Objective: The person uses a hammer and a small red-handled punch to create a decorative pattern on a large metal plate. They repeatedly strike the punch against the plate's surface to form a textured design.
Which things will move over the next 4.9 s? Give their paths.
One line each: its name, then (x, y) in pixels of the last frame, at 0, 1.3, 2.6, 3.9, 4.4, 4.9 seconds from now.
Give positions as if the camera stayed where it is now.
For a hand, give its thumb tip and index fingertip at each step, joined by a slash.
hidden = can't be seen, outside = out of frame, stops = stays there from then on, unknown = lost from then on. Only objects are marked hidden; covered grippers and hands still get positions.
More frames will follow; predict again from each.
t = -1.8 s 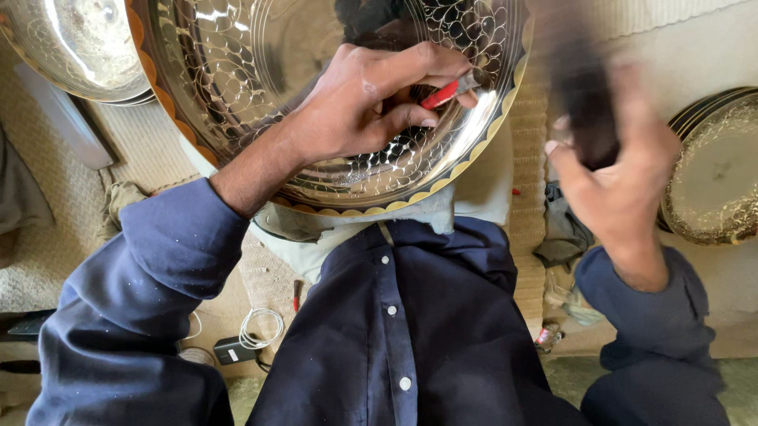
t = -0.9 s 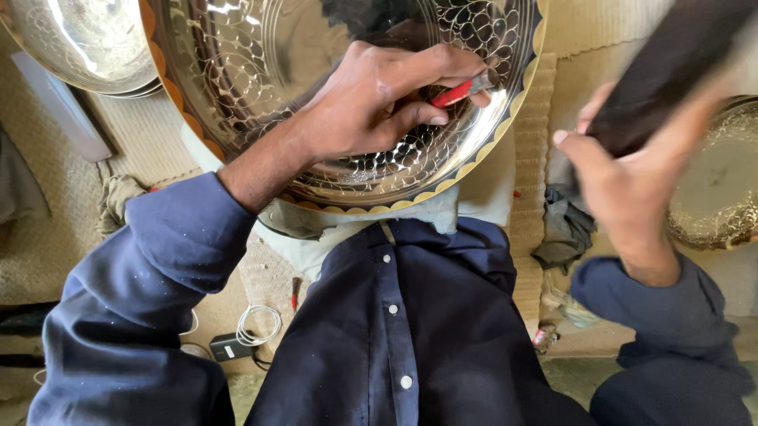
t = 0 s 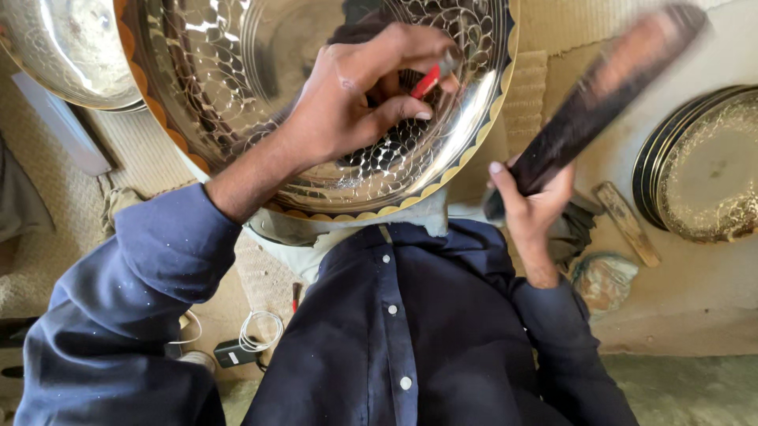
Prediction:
small red-handled punch: (430, 79) (451, 89) (418, 125) (444, 141) stops
dark wooden hammering bat: (598, 106) (652, 75) (591, 101) (620, 81) (633, 78) (623, 82)
left hand: (422, 111)/(439, 44) (438, 117)/(455, 68) (427, 158)/(415, 95) (437, 172)/(449, 110) stops
right hand: (497, 163)/(546, 129) (571, 133)/(622, 75) (509, 181)/(544, 150) (567, 152)/(586, 88) (570, 150)/(587, 85) (577, 156)/(608, 83)

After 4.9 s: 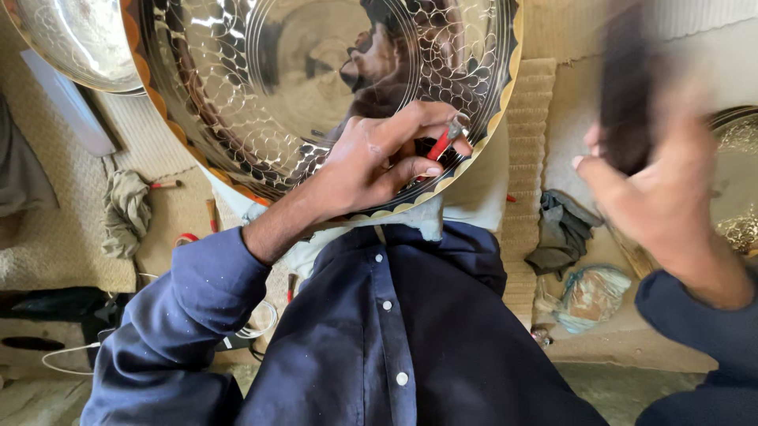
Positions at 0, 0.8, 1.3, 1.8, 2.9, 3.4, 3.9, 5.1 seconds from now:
small red-handled punch: (444, 141) (446, 132) (446, 133) (446, 138) (448, 131) (446, 132) (448, 132) (426, 105)
dark wooden hammering bat: (628, 85) (685, 95) (621, 77) (648, 83) (571, 91) (565, 88) (578, 87) (592, 148)
left hand: (441, 170)/(450, 115) (441, 163)/(448, 102) (440, 162)/(450, 102) (438, 166)/(447, 108) (442, 156)/(454, 95) (442, 155)/(452, 96) (446, 156)/(454, 99) (429, 136)/(427, 74)
right hand: (578, 158)/(612, 86) (603, 155)/(722, 59) (574, 153)/(655, 55) (573, 156)/(615, 91) (582, 164)/(616, 84) (577, 151)/(612, 65) (583, 152)/(620, 61) (496, 172)/(565, 136)

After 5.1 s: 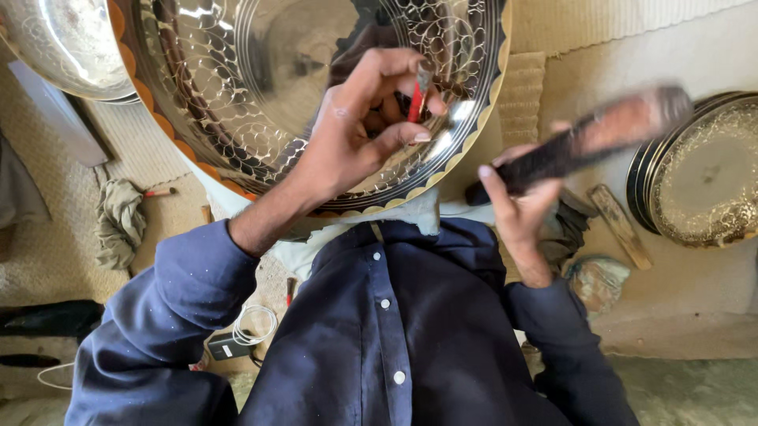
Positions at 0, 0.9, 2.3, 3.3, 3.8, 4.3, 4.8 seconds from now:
small red-handled punch: (418, 97) (430, 108) (426, 108) (435, 107) stops
dark wooden hammering bat: (586, 140) (505, 86) (513, 77) (568, 66) (628, 55) (562, 64) (573, 57)
left hand: (422, 130)/(418, 66) (431, 138)/(431, 76) (435, 127)/(432, 76) (426, 140)/(430, 84) (434, 134)/(431, 80) (434, 135)/(435, 75) (433, 133)/(435, 74)
right hand: (491, 167)/(559, 129) (570, 127)/(587, 95) (586, 133)/(568, 53) (563, 124)/(585, 24) (567, 112)/(588, 55) (571, 114)/(571, 56) (578, 116)/(558, 38)

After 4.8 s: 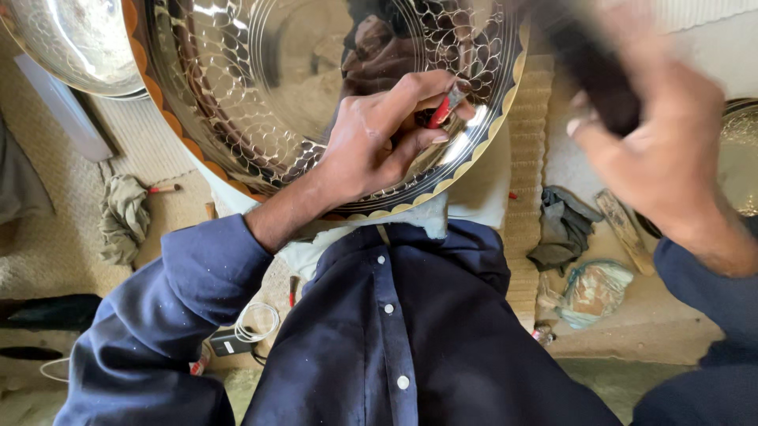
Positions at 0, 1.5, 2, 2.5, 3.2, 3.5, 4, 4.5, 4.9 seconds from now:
small red-handled punch: (444, 109) (214, 204) (216, 194) (167, 152) (425, 111) (426, 107) (432, 115) stops
dark wooden hammering bat: (586, 62) (521, 113) (513, 126) (577, 88) (623, 118) (673, 116) (728, 195) (709, 112) (531, 82)
left hand: (443, 135)/(449, 76) (232, 199)/(224, 211) (230, 193)/(225, 204) (176, 147)/(170, 137) (423, 131)/(428, 90) (426, 139)/(431, 74) (432, 143)/(435, 91) (429, 144)/(434, 87) (433, 139)/(434, 80)
right hand: (587, 120)/(573, 42) (479, 143)/(512, 101) (475, 152)/(510, 110) (502, 141)/(573, 99) (505, 179)/(554, 141) (546, 176)/(608, 130) (703, 180)/(715, 181) (618, 147)/(650, 103) (596, 139)/(606, 65)

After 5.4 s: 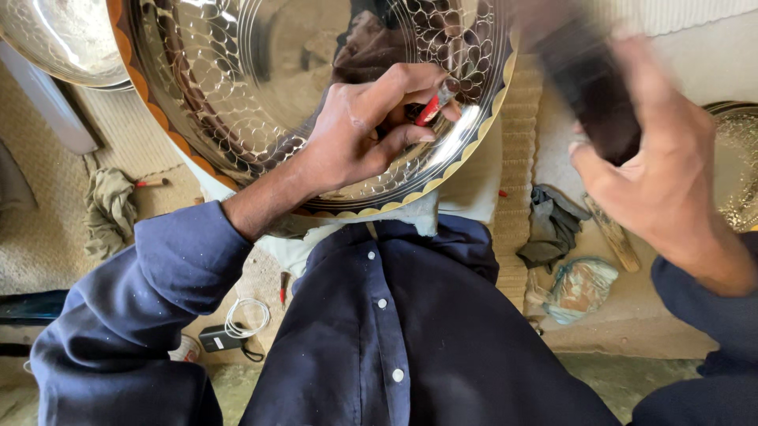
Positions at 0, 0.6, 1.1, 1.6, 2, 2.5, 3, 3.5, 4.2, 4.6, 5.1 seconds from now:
small red-handled punch: (432, 108) (433, 102) (439, 101) (434, 106) (441, 98) (445, 96) (441, 102) (441, 102) (434, 93) (433, 93) (439, 89)
dark wooden hammering bat: (580, 77) (613, 85) (581, 80) (509, 76) (664, 65) (632, 71) (534, 67) (587, 68) (685, 113) (663, 61) (646, 63)
left hand: (433, 135)/(434, 78) (433, 129)/(440, 71) (429, 130)/(439, 72) (432, 132)/(443, 70) (436, 129)/(443, 70) (439, 130)/(446, 77) (436, 126)/(444, 71) (434, 128)/(448, 72) (427, 120)/(436, 61) (429, 120)/(438, 65) (433, 116)/(437, 66)
right hand: (590, 133)/(615, 51) (582, 123)/(627, 38) (569, 129)/(576, 48) (575, 121)/(601, 56) (586, 124)/(626, 64) (592, 131)/(605, 53) (604, 132)/(631, 62) (599, 123)/(626, 58) (599, 120)/(664, 42) (577, 100)/(591, 21) (561, 100)/(595, 64)

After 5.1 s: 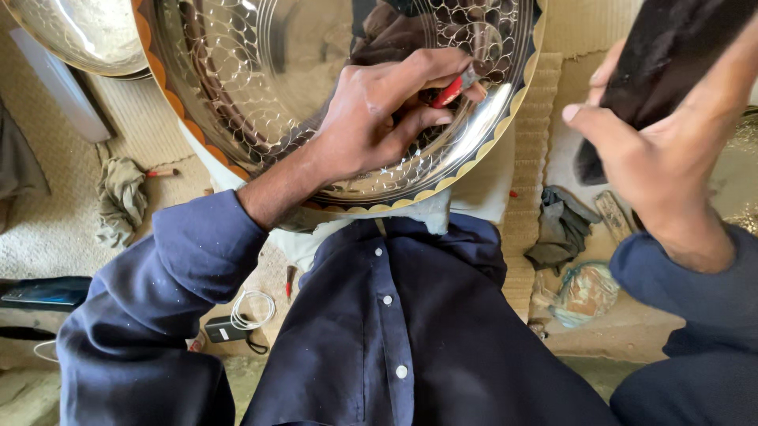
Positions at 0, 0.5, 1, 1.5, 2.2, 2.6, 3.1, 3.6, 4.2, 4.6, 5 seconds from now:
small red-handled punch: (454, 89) (450, 92) (429, 50) (440, 81) (436, 60) (443, 64) (445, 66) (441, 56) (447, 64) (454, 62) (390, 96)
dark wooden hammering bat: (663, 65) (657, 65) (613, 69) (619, 100) (572, 87) (682, 91) (557, 73) (674, 60) (567, 58) (608, 68) (669, 138)
left hand: (446, 116)/(452, 66) (439, 116)/(450, 64) (432, 84)/(430, 26) (434, 107)/(444, 47) (439, 84)/(441, 32) (434, 94)/(441, 35) (436, 88)/(452, 33) (442, 88)/(443, 28) (443, 88)/(454, 23) (449, 90)/(457, 33) (401, 125)/(388, 70)
right hand: (575, 101)/(612, 66) (570, 110)/(614, 69) (576, 127)/(669, 58) (528, 158)/(618, 128) (592, 140)/(633, 74) (615, 159)/(709, 104) (614, 123)/(624, 74) (660, 109)/(678, 64) (625, 109)/(623, 47) (595, 107)/(624, 33) (564, 148)/(678, 117)

